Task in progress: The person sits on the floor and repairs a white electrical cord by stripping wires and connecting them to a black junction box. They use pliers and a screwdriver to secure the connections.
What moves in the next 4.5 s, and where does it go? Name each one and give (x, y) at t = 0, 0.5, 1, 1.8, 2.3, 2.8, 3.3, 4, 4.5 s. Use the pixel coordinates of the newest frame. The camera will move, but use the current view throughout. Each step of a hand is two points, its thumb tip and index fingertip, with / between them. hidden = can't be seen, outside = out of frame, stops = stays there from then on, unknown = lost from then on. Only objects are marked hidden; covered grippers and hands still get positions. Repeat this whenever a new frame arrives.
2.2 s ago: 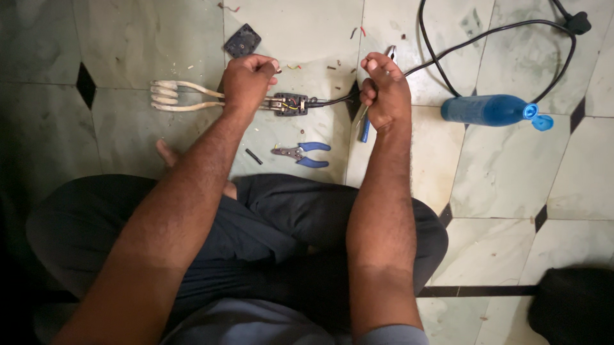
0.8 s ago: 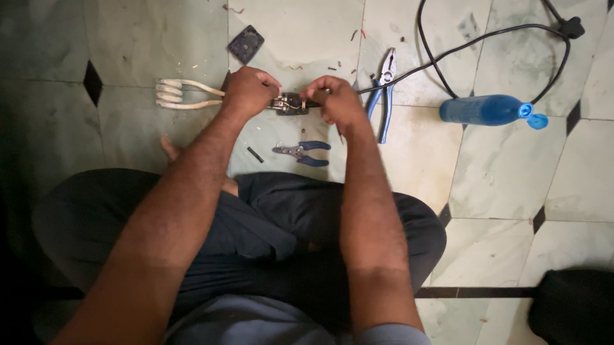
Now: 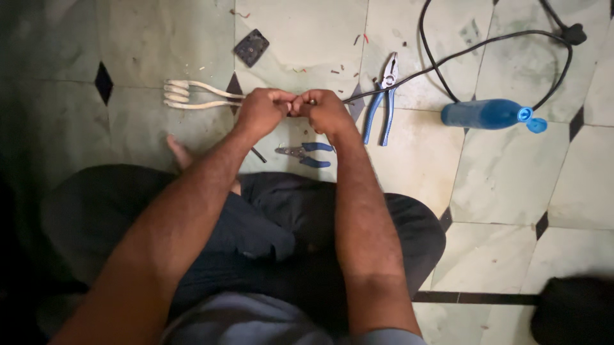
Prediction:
immersion heater with white coil and black junction box: (238, 100) (238, 100) (238, 100) (238, 100) (238, 100) (238, 100) (225, 96) stops
small green-handled screwdriver: (312, 103) (305, 132) (301, 130) (306, 125) (305, 126) (316, 120) (321, 114) (313, 117) (313, 117)
left hand: (289, 105)/(292, 98) (288, 140)/(290, 134) (284, 141)/(291, 127) (288, 133)/(292, 117) (285, 134)/(288, 117) (279, 123)/(280, 107) stops
right hand: (298, 108)/(297, 109) (293, 137)/(290, 137) (290, 133)/(288, 134) (294, 127)/(293, 127) (292, 128)/(295, 126) (304, 121)/(301, 122) (307, 110)/(309, 110) (300, 115)/(302, 114) (300, 116)/(302, 115)

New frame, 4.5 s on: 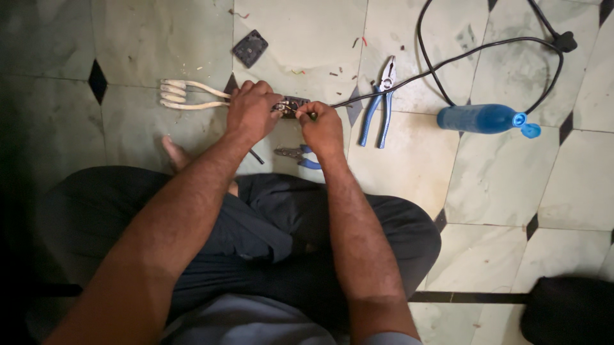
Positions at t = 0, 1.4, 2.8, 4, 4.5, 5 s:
immersion heater with white coil and black junction box: (229, 100) (224, 101) (224, 101) (209, 101) (190, 102) (189, 104)
small green-handled screwdriver: (313, 116) (299, 107) (296, 101) (319, 90) (293, 100) (280, 103)
right hand: (299, 114)/(302, 113) (289, 108)/(290, 105) (290, 103)/(296, 103) (316, 89)/(316, 80) (287, 102)/(289, 89) (285, 107)/(280, 95)

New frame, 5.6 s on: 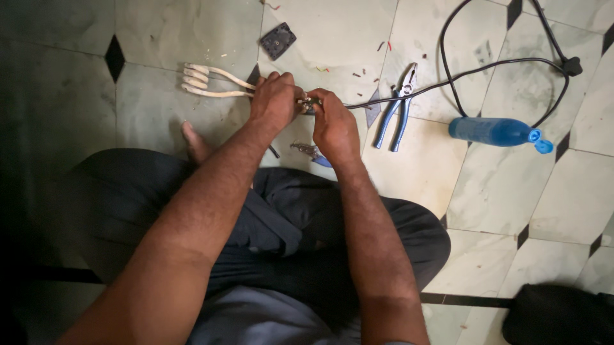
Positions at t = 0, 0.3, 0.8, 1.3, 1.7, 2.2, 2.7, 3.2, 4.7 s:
small green-handled screwdriver: (313, 101) (311, 100) (301, 101) (331, 100) (313, 100) (313, 98) (311, 97) (318, 99) (326, 118)
right hand: (316, 105)/(313, 93) (308, 102)/(311, 92) (304, 106)/(303, 79) (330, 92)/(332, 75) (302, 99)/(310, 101) (304, 99)/(311, 99) (301, 100)/(309, 99) (305, 101)/(307, 99) (318, 121)/(321, 119)

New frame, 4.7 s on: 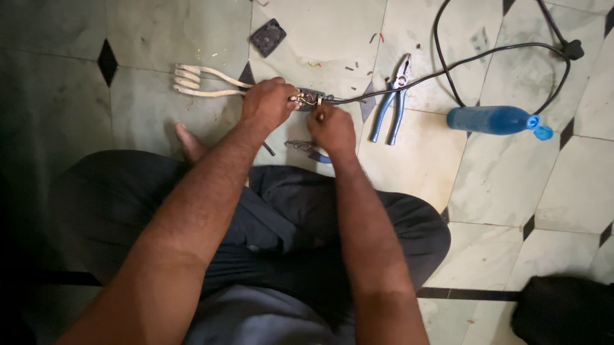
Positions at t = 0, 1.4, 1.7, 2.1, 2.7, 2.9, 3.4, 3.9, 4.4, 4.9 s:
small green-handled screwdriver: (320, 117) (310, 109) (332, 103) (321, 105) (317, 103) (318, 103) (319, 103) (316, 103) (312, 104) (309, 101)
right hand: (312, 120)/(315, 117) (298, 106)/(299, 99) (318, 97)/(321, 95) (311, 101)/(313, 94) (306, 103)/(306, 97) (306, 102)/(307, 96) (306, 103)/(307, 98) (305, 104)/(305, 98) (304, 104)/(302, 99) (302, 98)/(307, 98)

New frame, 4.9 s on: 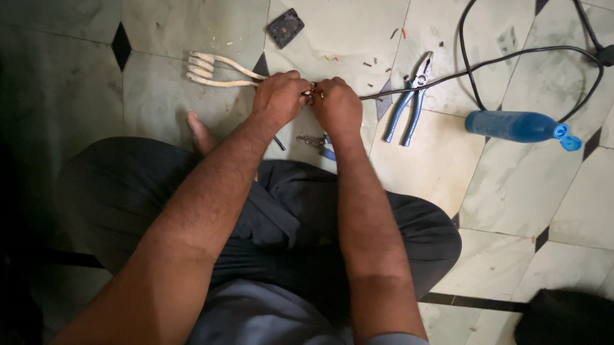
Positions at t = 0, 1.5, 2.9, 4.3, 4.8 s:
small green-handled screwdriver: (321, 95) (334, 89) (329, 93) (333, 88) (346, 87)
right hand: (314, 92)/(319, 92) (324, 85)/(329, 83) (319, 94)/(318, 90) (315, 92)/(326, 88) (351, 84)/(357, 76)

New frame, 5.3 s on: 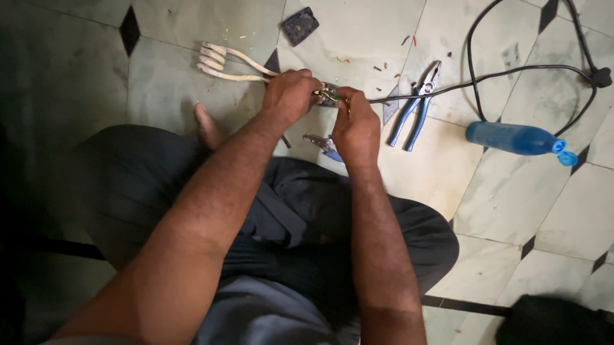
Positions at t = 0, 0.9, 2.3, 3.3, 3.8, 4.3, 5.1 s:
left hand: (316, 101)/(318, 90) (316, 100)/(321, 91) (311, 92)/(306, 93) (315, 93)/(307, 90) (309, 90)/(307, 89) (309, 88)/(308, 78) (310, 87)/(309, 86)
right hand: (341, 101)/(341, 92) (340, 113)/(338, 105) (319, 91)/(320, 83) (324, 90)/(322, 84) (326, 89)/(325, 86) (322, 86)/(322, 76) (320, 83)/(322, 72)

